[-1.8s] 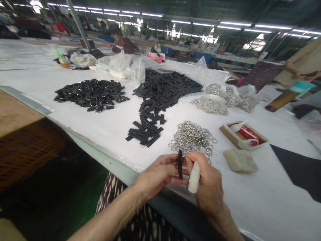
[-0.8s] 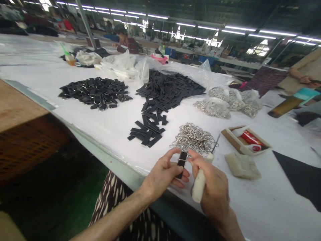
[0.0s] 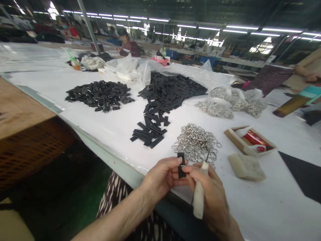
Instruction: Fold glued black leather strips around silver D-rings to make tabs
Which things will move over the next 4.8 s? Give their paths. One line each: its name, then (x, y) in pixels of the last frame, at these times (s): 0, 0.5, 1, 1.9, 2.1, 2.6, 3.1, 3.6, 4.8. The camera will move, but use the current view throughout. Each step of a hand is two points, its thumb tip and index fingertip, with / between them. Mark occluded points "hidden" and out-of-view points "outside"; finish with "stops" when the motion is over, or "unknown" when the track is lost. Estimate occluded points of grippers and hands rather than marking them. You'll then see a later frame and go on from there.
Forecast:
awl with white wrapped handle: (200, 189) (206, 183) (205, 179) (206, 176) (208, 175) (204, 178) (202, 178) (212, 181) (296, 186)
black leather strip: (182, 165) (184, 160) (184, 162) (185, 163) (187, 163) (187, 162) (184, 162) (185, 165) (217, 168)
silver D-ring: (182, 165) (185, 166) hidden hidden hidden hidden (185, 168) (185, 170) (214, 175)
left hand: (184, 161)/(186, 163) (185, 160)/(192, 166) (189, 165)/(195, 167) (187, 166)/(190, 168) (191, 168)/(197, 167) (191, 166)/(196, 169) (189, 165)/(190, 170) (189, 164)/(191, 170) (222, 172)/(216, 175)
right hand: (191, 176)/(184, 172) (193, 168)/(196, 165) (191, 168)/(195, 166) (192, 165)/(195, 164) (194, 165)/(198, 164) (192, 166)/(195, 165) (191, 166)/(193, 165) (197, 166)/(201, 166) (267, 166)/(271, 176)

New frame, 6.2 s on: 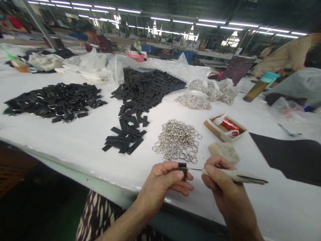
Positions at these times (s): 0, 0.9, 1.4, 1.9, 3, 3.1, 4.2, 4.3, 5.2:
awl with white wrapped handle: (230, 175) (251, 185) (234, 183) (221, 181) (187, 174) (188, 175) (194, 182) (194, 181) (195, 185)
black leather strip: (183, 171) (176, 172) (154, 157) (80, 116) stops
silver D-ring: (185, 177) (178, 179) hidden hidden hidden hidden hidden hidden hidden
black leather strip: (108, 147) (108, 147) (108, 147) (108, 147) (158, 155) (160, 156) (176, 174) (176, 174) (173, 171)
left hand: (187, 173)/(190, 176) (181, 171)/(183, 179) (154, 157)/(156, 163) (106, 132)/(107, 130) (161, 154)/(160, 160) (163, 155)/(163, 161) (178, 174)/(177, 154) (178, 175)/(176, 152) (174, 170)/(177, 159)
right hand: (207, 165)/(212, 174) (220, 175)/(225, 170) unknown

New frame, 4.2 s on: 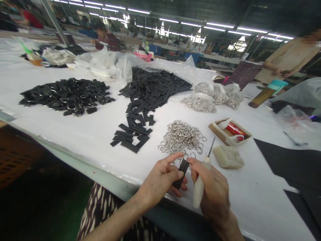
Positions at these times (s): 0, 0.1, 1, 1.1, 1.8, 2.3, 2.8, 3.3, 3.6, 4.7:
awl with white wrapped handle: (201, 181) (201, 180) (201, 184) (200, 185) (197, 188) (195, 186) (194, 173) (195, 175) (192, 175) (195, 171)
black leather strip: (181, 173) (180, 173) (178, 170) (176, 170) (176, 163) (170, 162) (172, 162) (172, 163) stops
silver D-ring: (185, 158) (185, 159) (180, 163) (178, 165) (176, 163) (172, 166) hidden hidden hidden hidden
left hand: (185, 173)/(183, 154) (184, 173)/(181, 152) (181, 169)/(183, 158) (180, 166)/(181, 158) (174, 168)/(173, 156) (173, 164)/(174, 160) (176, 167)/(181, 162) (175, 166)/(181, 163) (173, 166)/(179, 162) (178, 169)/(185, 168)
right hand: (194, 173)/(190, 165) (193, 173)/(189, 165) (189, 174)/(188, 165) (189, 175)/(187, 168) (186, 177)/(180, 176) (180, 173)/(182, 169) (178, 168)/(185, 165) (180, 167)/(184, 165) (179, 167)/(182, 162) (180, 166)/(185, 164)

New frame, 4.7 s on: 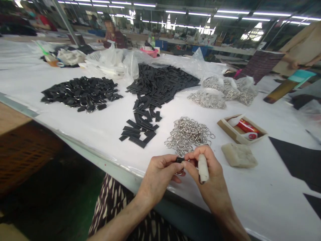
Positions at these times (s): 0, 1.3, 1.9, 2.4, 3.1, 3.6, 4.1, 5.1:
awl with white wrapped handle: (203, 167) (200, 168) (218, 174) (278, 186) (318, 178) (287, 164) (319, 181) (238, 166)
black leather strip: (180, 160) (179, 158) (178, 161) (180, 161) (184, 157) (190, 159) (190, 161) (188, 163)
silver D-ring: hidden hidden (177, 171) (178, 171) (183, 167) (192, 165) (191, 169) (190, 172)
left hand: (185, 164)/(191, 164) (184, 161)/(187, 168) (181, 160)/(185, 166) (183, 159)/(186, 167) (188, 157)/(186, 160) (195, 159)/(192, 159) (193, 160)/(195, 163) (192, 164)/(192, 167)
right hand: (187, 162)/(192, 159) (186, 161)/(191, 160) (197, 162)/(205, 162) (260, 174)/(249, 163) (278, 157)/(275, 163) (262, 151)/(257, 156) (277, 161)/(277, 163) (216, 156)/(214, 166)

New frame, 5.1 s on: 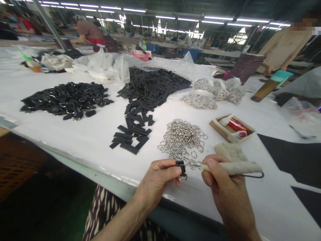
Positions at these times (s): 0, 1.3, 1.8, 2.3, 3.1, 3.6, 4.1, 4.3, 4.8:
awl with white wrapped handle: (228, 168) (243, 185) (230, 183) (220, 182) hidden hidden (209, 184) stops
black leather strip: (181, 168) (173, 169) (127, 149) hidden hidden hidden hidden hidden hidden
silver D-ring: (183, 177) (173, 176) hidden hidden hidden hidden hidden hidden hidden
black leather strip: (129, 149) (129, 149) (129, 149) (129, 149) (123, 150) outside hidden hidden hidden
left hand: (185, 169)/(185, 172) (174, 167)/(174, 176) (130, 146)/(129, 149) (117, 140)/(119, 136) (123, 155)/(126, 154) outside (111, 160)/(117, 159) (135, 152)/(139, 152) (142, 146)/(145, 145)
right hand: (208, 159)/(207, 169) (213, 167)/(214, 164) unknown

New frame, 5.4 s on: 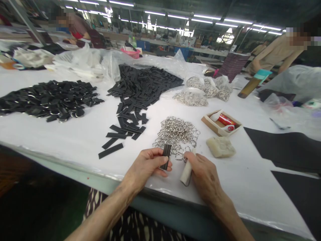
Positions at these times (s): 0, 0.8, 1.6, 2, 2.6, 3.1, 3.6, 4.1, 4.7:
awl with white wrapped handle: (187, 171) (191, 169) (193, 179) (187, 187) (189, 190) (190, 175) stops
black leather strip: (166, 157) (176, 162) (175, 166) (170, 161) (168, 165) (169, 160) (170, 162) (170, 163) (169, 165)
silver D-ring: (185, 158) (183, 157) (175, 158) (170, 159) (169, 166) hidden hidden hidden hidden
left hand: (171, 158)/(170, 162) (177, 168)/(180, 175) (178, 167)/(174, 147) (175, 162)/(175, 158) (174, 160)/(168, 163) (174, 163)/(178, 166) (173, 165)/(178, 168) (172, 166)/(178, 170) (174, 168)/(180, 165)
right hand: (194, 161)/(184, 160) (190, 158)/(186, 155) (186, 163)/(183, 155) (182, 173)/(174, 172) (179, 175)/(173, 171) (177, 166)/(181, 163) (176, 165)/(181, 163) (178, 165)/(180, 163) (177, 167)/(180, 165)

